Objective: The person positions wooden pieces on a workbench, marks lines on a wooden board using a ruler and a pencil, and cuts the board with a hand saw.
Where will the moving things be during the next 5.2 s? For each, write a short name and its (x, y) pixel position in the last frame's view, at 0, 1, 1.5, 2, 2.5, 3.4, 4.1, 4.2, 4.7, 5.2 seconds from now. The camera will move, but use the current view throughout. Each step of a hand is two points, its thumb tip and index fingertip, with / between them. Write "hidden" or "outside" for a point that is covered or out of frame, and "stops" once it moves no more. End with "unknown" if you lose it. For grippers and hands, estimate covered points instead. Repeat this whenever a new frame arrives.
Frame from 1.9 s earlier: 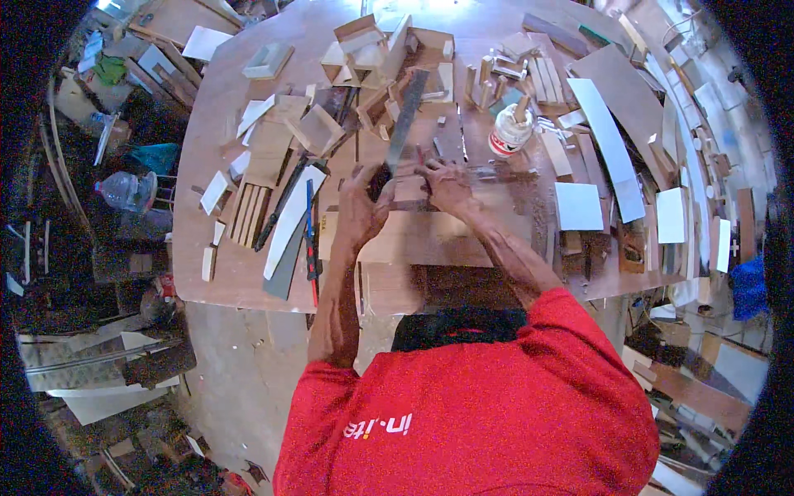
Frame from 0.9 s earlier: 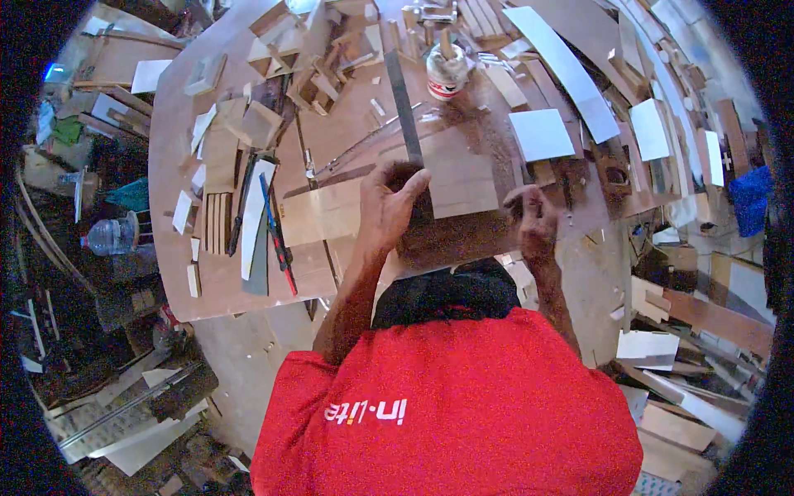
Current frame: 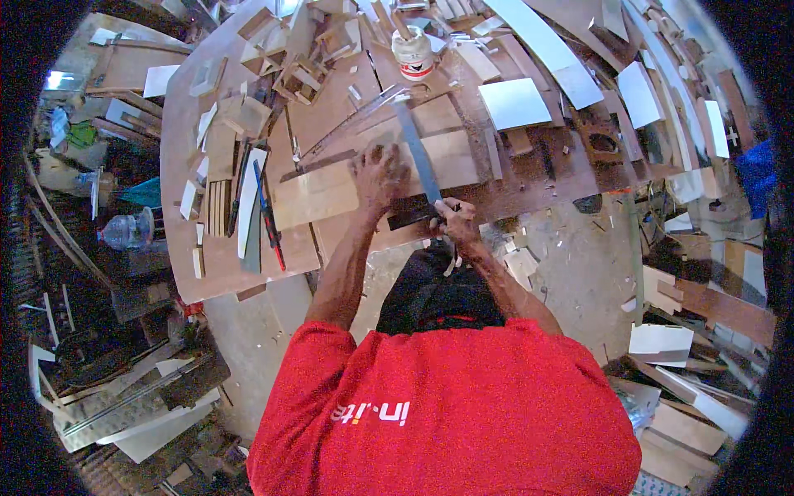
metal try square ruler: (419, 156) (424, 138) (424, 137) (424, 135) (424, 135) (427, 142) stops
red pencil: hidden hidden hidden hidden hidden (480, 155) (457, 142) (456, 143) (476, 187) (469, 166)
left hand: (404, 168)/(394, 147) (428, 176)/(429, 145) (432, 174)/(427, 145) (433, 198)/(428, 146) (431, 196)/(428, 143) (435, 204)/(428, 140) stops
right hand: (435, 203)/(434, 212) (447, 187)/(442, 200) (447, 187)/(442, 199) (448, 186)/(447, 198) (440, 184)/(453, 188) (481, 145)/(474, 145) (450, 136)/(448, 135) (450, 137)/(448, 136) (476, 185)/(475, 183) (461, 161)/(456, 155)

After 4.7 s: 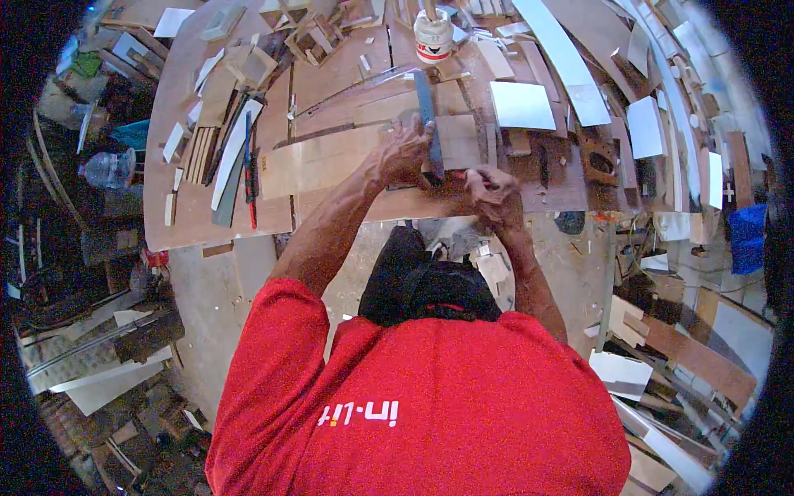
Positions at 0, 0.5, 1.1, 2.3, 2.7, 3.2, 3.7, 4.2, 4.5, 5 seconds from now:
metal try square ruler: (429, 124) (431, 123) (428, 119) (429, 127) (412, 129) (341, 94) (335, 87) (333, 83) (335, 83) (327, 85)
red pencil: (469, 176) (465, 155) (452, 133) (503, 199) (503, 183) (427, 116) (352, 104) (344, 106) stops
left hand: (424, 190)/(428, 124) (423, 186)/(431, 125) (423, 176)/(435, 124) (422, 199)/(421, 171) (395, 193)/(396, 174) (317, 142)/(330, 124) (312, 140)/(318, 119) (318, 140)/(319, 118) (315, 144)/(319, 120) (309, 142)/(313, 121)
right hand: (469, 175)/(468, 173) (458, 148)/(454, 141) (452, 130)/(447, 127) (497, 196)/(495, 187) (500, 180)/(493, 180) (431, 132)/(433, 135) (368, 112)/(360, 102) (405, 96)/(412, 74) (404, 100)/(412, 82) (399, 114)/(401, 90)

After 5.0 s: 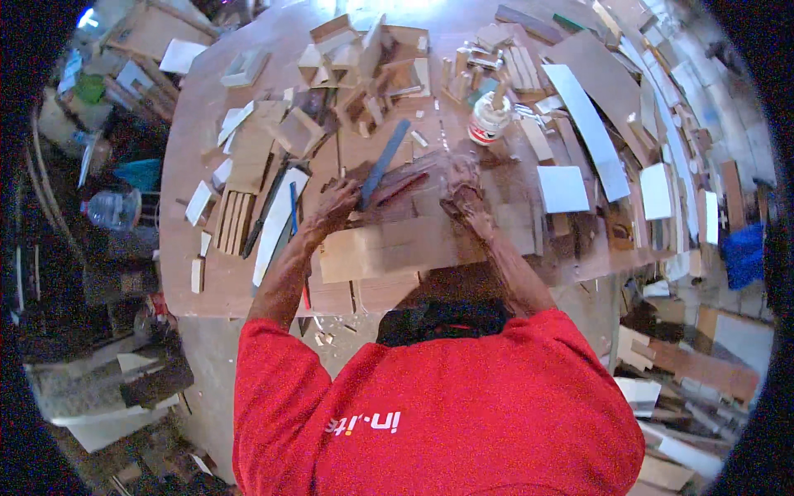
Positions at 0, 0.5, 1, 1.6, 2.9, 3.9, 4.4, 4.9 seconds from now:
long light wooden board: (422, 244) (422, 244) (422, 244) (422, 244) (422, 244) (422, 244) (455, 228) (462, 233)
white square-topped box: (563, 188) (560, 187) (561, 186) (390, 193) (344, 170) stops
small wooden block: (560, 226) (560, 226) (560, 226) (560, 226) (560, 226) (563, 208) (594, 234) (593, 239)
narrow wooden strip: (537, 232) (537, 232) (537, 232) (537, 232) (536, 221) (552, 210) (584, 235) hidden
left hand: (356, 217)/(361, 196) (437, 250)/(443, 210) (455, 258)/(457, 213) (381, 212)/(374, 204) (449, 257)/(457, 218) (465, 250)/(475, 208) (473, 245)/(478, 206) (480, 245)/(487, 208)
right hand: (447, 192)/(450, 168) (543, 201)/(582, 188) (530, 210)/(572, 186) (441, 235)/(455, 190) (528, 242)/(530, 238) (557, 232)/(568, 226) (585, 256)/(596, 252) (564, 209)/(585, 199)

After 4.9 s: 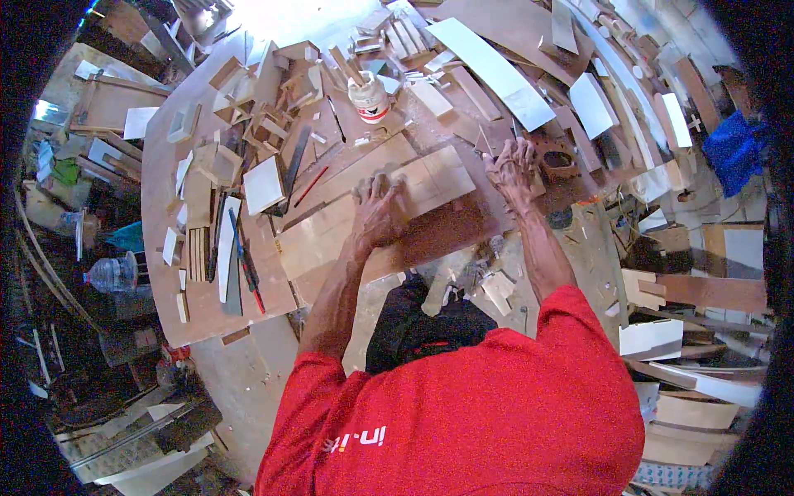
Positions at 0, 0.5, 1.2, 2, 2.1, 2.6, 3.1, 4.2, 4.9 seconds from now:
long white panel: (496, 69) (496, 69) (496, 69) (489, 64) (487, 59) (500, 54) (520, 64) (531, 77) (531, 77)
hand saw with wooden handle: (541, 136) (541, 136) (541, 136) (541, 136) (541, 136) (541, 136) (541, 136) (548, 129) (569, 218)
left hand: (402, 217)/(398, 180) (404, 223)/(401, 180) (404, 220)/(402, 181) (408, 228)/(401, 187) (408, 227)/(401, 186) (404, 230)/(400, 183) (410, 228)/(397, 184) (408, 226)/(396, 180) (489, 155)/(477, 142)
right hand: (487, 157)/(509, 140) (474, 151)/(488, 131) (478, 153)/(492, 123) (486, 104)/(513, 79) (501, 111)/(534, 81) (514, 105)/(540, 80) (530, 110)/(554, 98) (569, 187)/(569, 180) (581, 283)/(590, 273)

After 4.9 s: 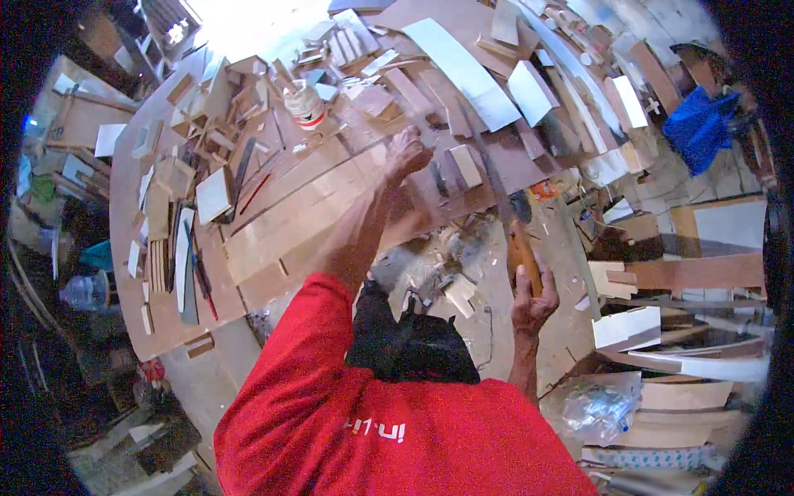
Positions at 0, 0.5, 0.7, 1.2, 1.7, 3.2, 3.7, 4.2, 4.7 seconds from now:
hand saw with wooden handle: (502, 202) (515, 208) (512, 207) (519, 200) (516, 210) (515, 219) (519, 220) (534, 202) (533, 193)
brown plywood sheet: (447, 102) (447, 102) (447, 102) (447, 102) (447, 102) (447, 102) (458, 101) (466, 85) (479, 76)
left hand: (427, 152)/(416, 141) (444, 138)/(439, 137) (446, 136)/(439, 134) (444, 136)/(432, 133) (444, 133)/(433, 125) (459, 138)/(439, 118) (464, 120)/(442, 101) (487, 100)/(473, 79) (495, 91)/(476, 73)
right hand: (524, 268)/(534, 258) (535, 289)/(547, 274) (536, 288)/(547, 274) (540, 281)/(552, 268) (534, 293)/(546, 277) (529, 308)/(543, 295) (532, 306)/(544, 296) (547, 287)/(559, 281) (547, 278)/(560, 272)

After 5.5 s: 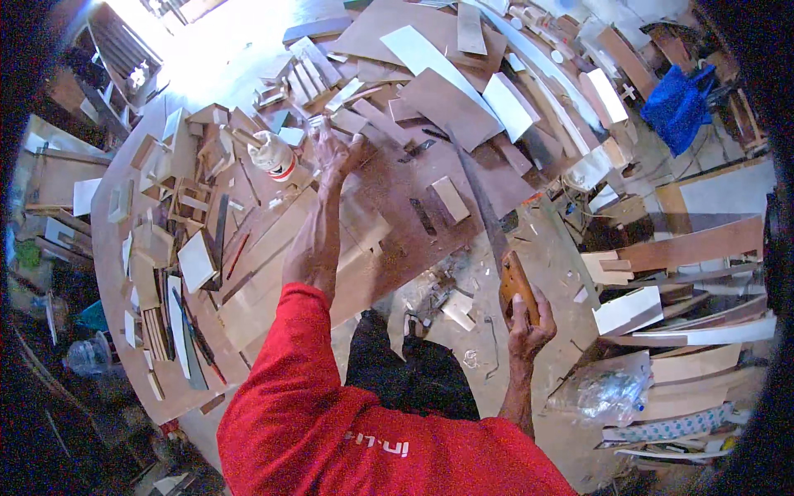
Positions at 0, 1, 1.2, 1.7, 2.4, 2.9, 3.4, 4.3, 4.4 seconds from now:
long light wooden board: (292, 275) (293, 295) (287, 290) (293, 286) (276, 289) (292, 306) (290, 307) (301, 295) (302, 298)
hand saw with wooden handle: (491, 223) (423, 254) (423, 262) (429, 275) (438, 306) (442, 294) (395, 292) (402, 288) (403, 288)
left hand: (361, 137)/(335, 120) (332, 257)/(305, 215) (323, 244)/(297, 202) (326, 249)/(308, 207) (325, 245)/(290, 207) (339, 258)/(325, 218) (347, 255)/(335, 218) (350, 216)/(337, 204) (348, 217)/(337, 204)
right hand: (520, 298)/(530, 288) (478, 321)/(484, 305) (477, 332)/(482, 315) (476, 346)/(483, 331) (489, 372)/(498, 361) (481, 368)/(492, 356) (442, 356)/(451, 343) (442, 364)/(450, 335) (442, 361)/(449, 333)

